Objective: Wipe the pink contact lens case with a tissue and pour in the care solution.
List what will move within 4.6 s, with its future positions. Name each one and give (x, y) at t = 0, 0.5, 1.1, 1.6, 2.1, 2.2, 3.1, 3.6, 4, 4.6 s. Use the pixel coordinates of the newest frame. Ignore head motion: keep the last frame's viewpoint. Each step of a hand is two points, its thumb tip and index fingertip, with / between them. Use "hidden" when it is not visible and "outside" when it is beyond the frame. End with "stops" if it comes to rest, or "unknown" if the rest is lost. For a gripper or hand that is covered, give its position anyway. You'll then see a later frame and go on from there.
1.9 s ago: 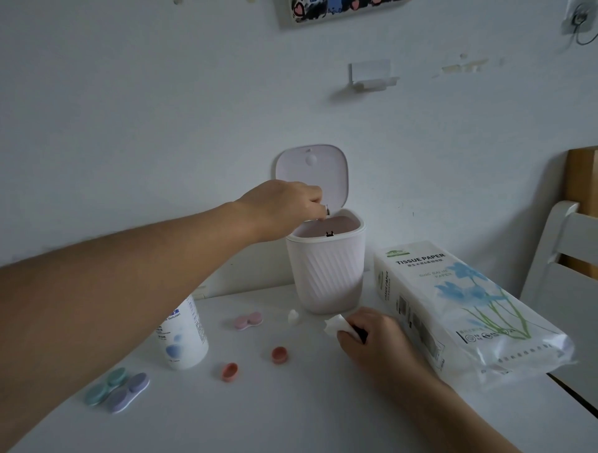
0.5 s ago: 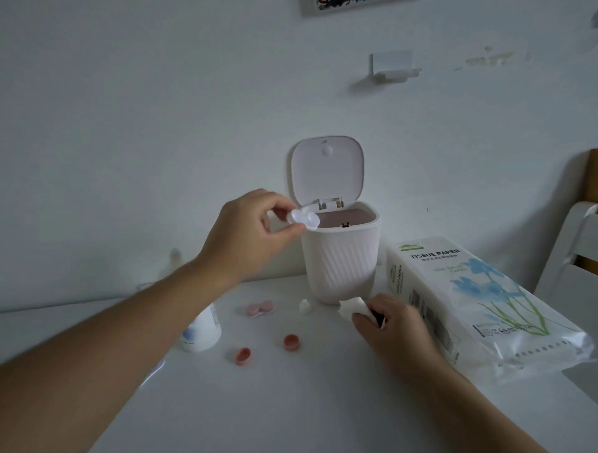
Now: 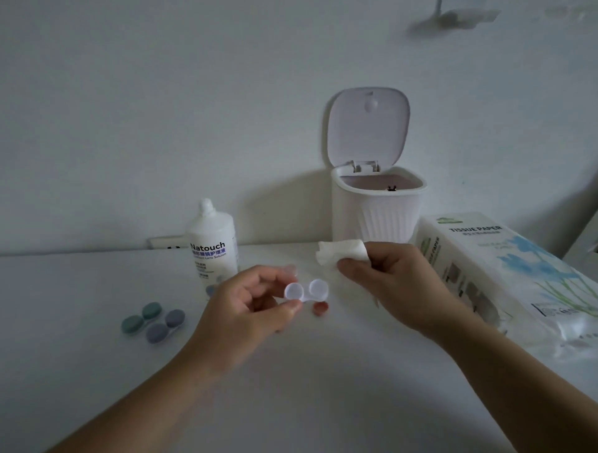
white contact lens case base: (306, 291) (304, 292) (307, 303) (307, 314) (309, 314) (303, 320) (305, 322) (300, 304) (299, 309) (315, 337)
white folded tissue: (341, 252) (323, 293) (321, 323) (333, 320) (327, 333) (331, 327) (319, 356) (330, 291) (328, 291) (321, 321)
left hand: (298, 308)/(298, 289) (299, 306)/(297, 290) (301, 309)/(302, 289) (310, 322)/(300, 310) (307, 323)/(302, 309) (315, 332)/(295, 318) (307, 323)/(313, 306) (305, 313)/(292, 301) (299, 315)/(303, 288) (305, 327)/(301, 314)
right hand: (344, 261)/(346, 277) (337, 276)/(310, 277) (315, 308)/(307, 317) (323, 295)/(322, 321) (314, 312)/(327, 333) (318, 303)/(324, 327) (305, 332)/(323, 350) (333, 281)/(324, 286) (334, 279)/(323, 286) (307, 317)/(308, 322)

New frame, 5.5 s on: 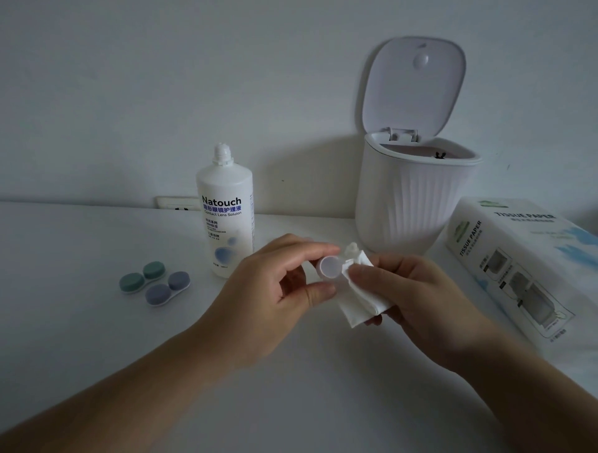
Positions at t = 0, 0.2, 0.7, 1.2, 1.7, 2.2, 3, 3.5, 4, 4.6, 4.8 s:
white contact lens case base: (338, 269) (336, 279) (332, 283) (330, 292) (322, 267) (322, 260) (338, 258) (342, 256) (338, 256) (330, 260) (330, 261)
white folded tissue: (361, 293) (356, 295) (354, 311) (348, 324) (396, 256) hidden hidden (455, 294) stops
white Natouch solution bottle: (226, 214) (226, 214) (226, 214) (226, 214) (226, 214) (226, 214) (226, 214) (226, 217) (245, 210) (258, 236) (259, 237)
left hand: (333, 284)/(340, 250) (332, 292)/(339, 268) (329, 287)/(337, 268) (327, 296)/(340, 275) (314, 275)/(316, 264) (319, 271)/(317, 255) (283, 230)/(276, 224) (260, 231)/(221, 198) (259, 243)/(238, 190) (250, 260)/(257, 205) (242, 257)/(257, 204)
right hand: (352, 268)/(345, 293) (352, 270)/(339, 293) (341, 289)/(351, 315) (336, 296)/(352, 328) (397, 246)/(388, 248) (366, 267)/(353, 231) (351, 263)/(337, 256) (344, 263)/(338, 255) (345, 263)/(336, 260) (343, 275)/(332, 250) (344, 275)/(331, 252)

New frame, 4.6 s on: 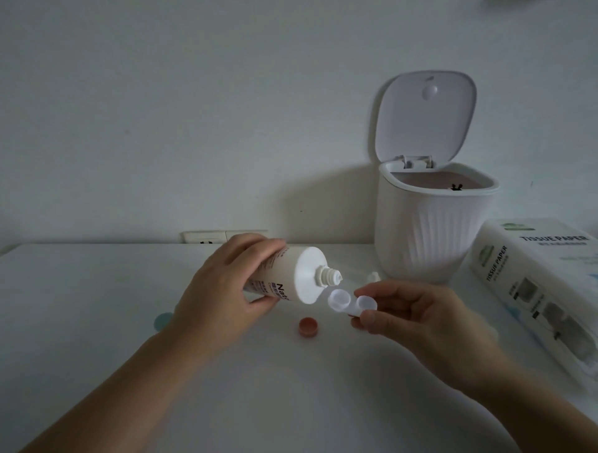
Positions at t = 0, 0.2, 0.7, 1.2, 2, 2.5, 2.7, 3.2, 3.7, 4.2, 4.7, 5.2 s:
left hand: (273, 296)/(278, 244) (266, 294)/(279, 244) (256, 290)/(276, 245) (252, 288)/(274, 247) (251, 291)/(273, 246) (247, 289)/(273, 246) (247, 289)/(272, 246) (249, 291)/(273, 247) (252, 292)/(274, 246) stops
right hand: (366, 320)/(354, 290) (367, 319)/(353, 291) (364, 320)/(351, 294) (364, 322)/(352, 303) (361, 323)/(350, 304) (356, 323)/(350, 307) (356, 323)/(350, 306) (356, 324)/(351, 307) (357, 320)/(352, 303) stops

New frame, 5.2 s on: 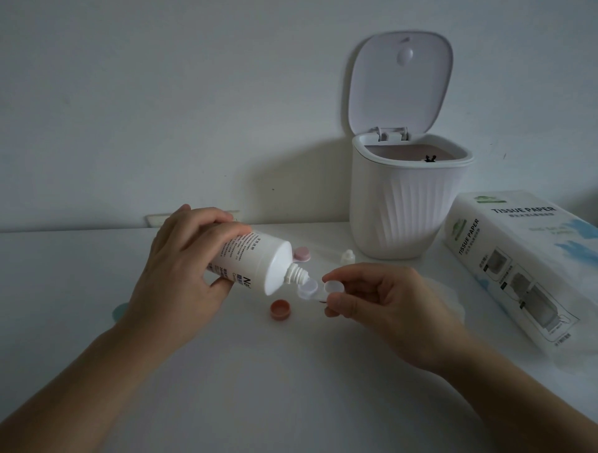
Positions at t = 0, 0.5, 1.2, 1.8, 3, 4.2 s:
white contact lens case base: (320, 290) (320, 288) (335, 334) (334, 344) (311, 334) (323, 301)
white Natouch solution bottle: (248, 259) (243, 253) (230, 239) (232, 238) (239, 249) (253, 265)
left hand: (225, 275)/(241, 229) (239, 277)/(238, 225) (237, 268)/(220, 216) (238, 270)/(222, 218) (242, 279)/(231, 226) (243, 282)/(251, 238)
right hand: (328, 298)/(323, 282) (330, 295)/(327, 276) (344, 341)/(336, 322) (339, 343)/(328, 312) (315, 353)/(318, 330) (333, 311)/(329, 296)

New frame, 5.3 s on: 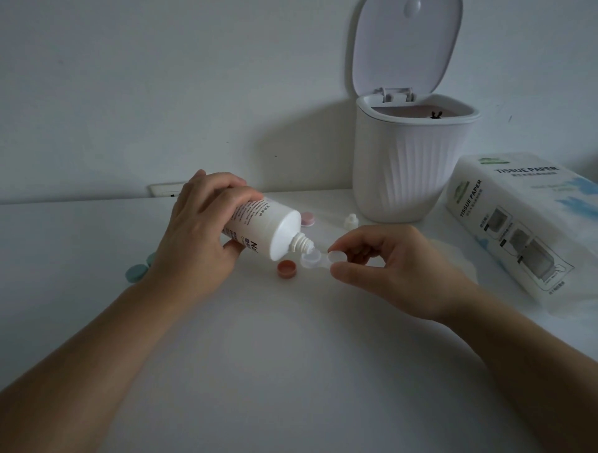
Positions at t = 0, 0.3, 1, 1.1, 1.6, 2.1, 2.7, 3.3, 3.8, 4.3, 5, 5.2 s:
white contact lens case base: (323, 259) (324, 260) (324, 257) (324, 257) (324, 257) (326, 252) (325, 254) (326, 252) (328, 249) (331, 248) (323, 255) (318, 261)
white Natouch solution bottle: (258, 225) (258, 225) (258, 224) (258, 224) (259, 224) (255, 219) (259, 223) (257, 221) (242, 203) (235, 202) (230, 190) (230, 190)
left hand: (240, 240)/(252, 197) (236, 238)/(251, 197) (236, 238)/(249, 197) (236, 238)/(250, 198) (238, 239)/(252, 198) (245, 244)/(249, 193) (239, 239)/(251, 199) (242, 240)/(251, 195) (258, 239)/(234, 181) (254, 220)/(228, 186) (308, 268)/(301, 219) (318, 281)/(312, 248)
right hand: (333, 268)/(331, 256) (333, 269)/(331, 256) (333, 267)/(331, 254) (333, 267)/(331, 254) (334, 266)/(333, 253) (336, 261)/(334, 249) (336, 264)/(332, 249) (336, 262)/(332, 247) (338, 257)/(335, 243) (342, 252)/(334, 239) (339, 261)/(327, 246) (333, 268)/(323, 253)

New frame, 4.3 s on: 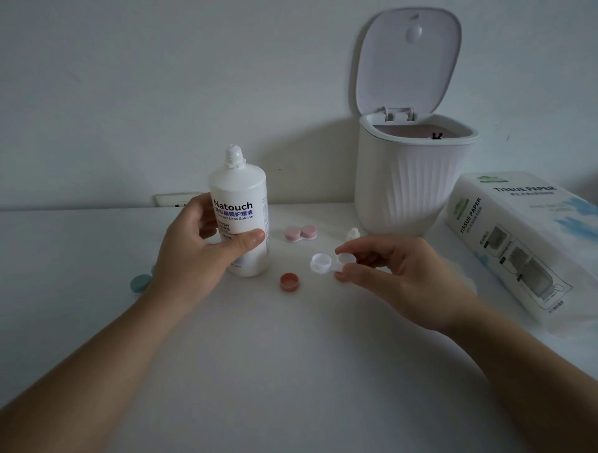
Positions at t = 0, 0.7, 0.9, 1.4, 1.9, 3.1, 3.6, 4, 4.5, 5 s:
white contact lens case base: (334, 262) (326, 269) (321, 275) (315, 280) (311, 283) (310, 278) (312, 280) stops
coral pink lens case cap: (340, 276) (340, 276) (340, 276) (340, 276) (345, 268) (323, 275) (324, 277) stops
left hand: (259, 234)/(234, 200) (312, 283)/(306, 234) (321, 296)/(315, 263) (312, 292)/(309, 277) (309, 294)/(306, 278) (311, 289)/(309, 274) (314, 291)/(310, 276) stops
right hand: (344, 267)/(337, 254) (342, 276)/(330, 261) (336, 282)/(326, 268) (345, 265)/(348, 250) (337, 276)/(340, 271) (328, 291)/(321, 271) (323, 289)/(320, 273) (326, 290)/(317, 269) (320, 307)/(327, 270) (325, 296)/(317, 269)

